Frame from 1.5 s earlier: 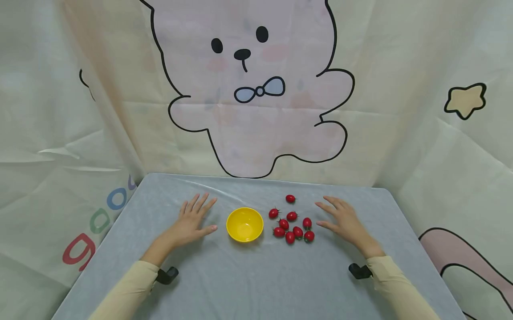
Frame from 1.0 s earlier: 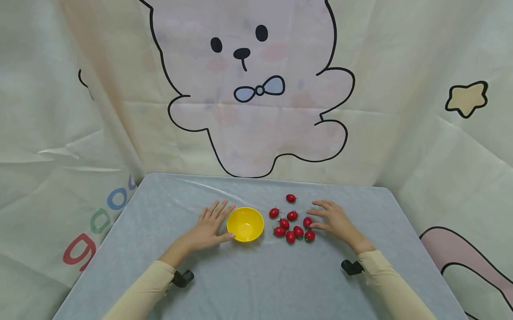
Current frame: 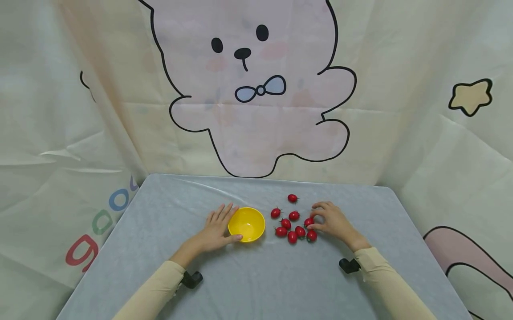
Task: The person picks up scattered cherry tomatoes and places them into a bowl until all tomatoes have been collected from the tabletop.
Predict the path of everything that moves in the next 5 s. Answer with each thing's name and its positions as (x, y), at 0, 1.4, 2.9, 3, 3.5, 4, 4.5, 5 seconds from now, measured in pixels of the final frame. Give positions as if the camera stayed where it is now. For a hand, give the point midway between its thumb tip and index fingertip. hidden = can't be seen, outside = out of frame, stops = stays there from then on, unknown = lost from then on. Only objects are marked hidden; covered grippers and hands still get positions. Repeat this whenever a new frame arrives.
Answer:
red cherry tomato: (309, 222) (294, 207) (255, 213) (254, 214) (248, 219) (246, 222) stops
right hand: (313, 226) (299, 210) (258, 216) (256, 217) (250, 221) (249, 224) stops

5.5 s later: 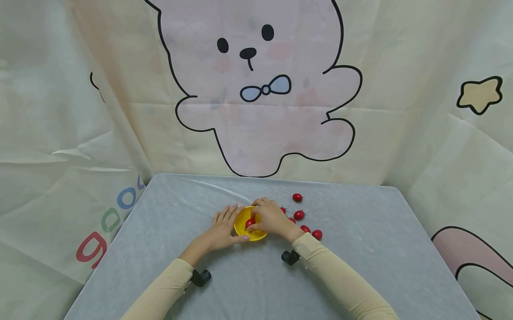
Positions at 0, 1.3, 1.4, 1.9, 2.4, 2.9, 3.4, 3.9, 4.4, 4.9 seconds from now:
red cherry tomato: (286, 231) (286, 231) (286, 231) (286, 231) (286, 231) (287, 230) (286, 230) (286, 227) (287, 218) (277, 213)
right hand: (253, 225) (275, 213) (279, 215) (288, 224) (289, 232) (289, 235) (289, 236) (290, 233) (289, 222) (279, 218)

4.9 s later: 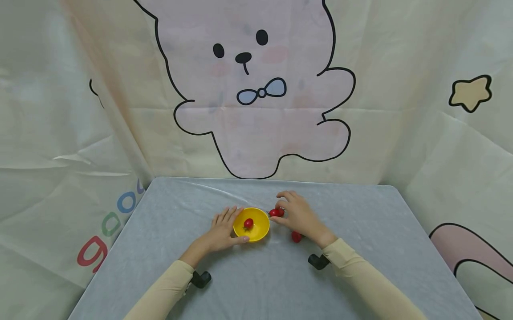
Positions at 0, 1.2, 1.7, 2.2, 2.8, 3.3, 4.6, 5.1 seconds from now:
red cherry tomato: (274, 213) (259, 221) (257, 223) stops
right hand: (277, 218) (260, 224) (259, 227) (258, 229) (258, 229) (258, 230) (283, 213) (283, 213)

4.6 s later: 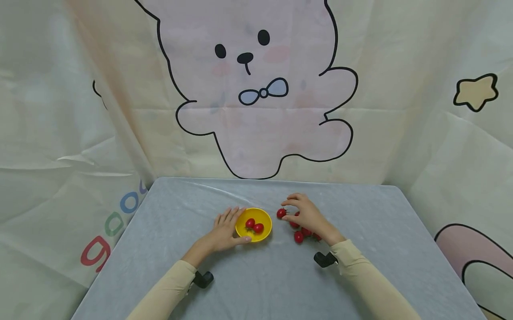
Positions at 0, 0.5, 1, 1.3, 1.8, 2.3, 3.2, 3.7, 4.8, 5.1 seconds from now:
red cherry tomato: (281, 213) (281, 213) (282, 213) (281, 213) (281, 213) (279, 207) (262, 215) (255, 222) (249, 230) (248, 230)
right hand: (285, 213) (285, 214) (283, 214) (282, 214) (283, 215) (281, 210) (264, 218) (255, 226) (250, 233) (249, 232)

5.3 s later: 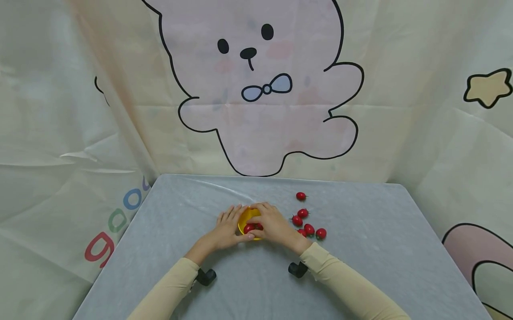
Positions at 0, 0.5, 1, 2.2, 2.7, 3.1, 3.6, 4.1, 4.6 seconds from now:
red cherry tomato: (297, 220) (297, 220) (297, 220) (297, 220) (297, 220) (297, 220) (297, 219) (295, 215) (287, 210)
right hand: (250, 230) (251, 230) (257, 219) (299, 213) (302, 221) (301, 223) (301, 222) (299, 218) (291, 213)

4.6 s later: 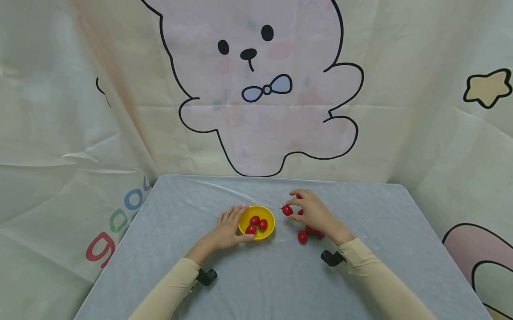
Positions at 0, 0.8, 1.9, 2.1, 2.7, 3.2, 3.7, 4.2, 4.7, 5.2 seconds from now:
red cherry tomato: (287, 210) (268, 218) (262, 225) (262, 225) (260, 232) stops
right hand: (291, 213) (271, 221) (264, 229) (263, 230) (266, 227) (282, 211) (302, 208) (306, 214) (306, 217) (303, 212)

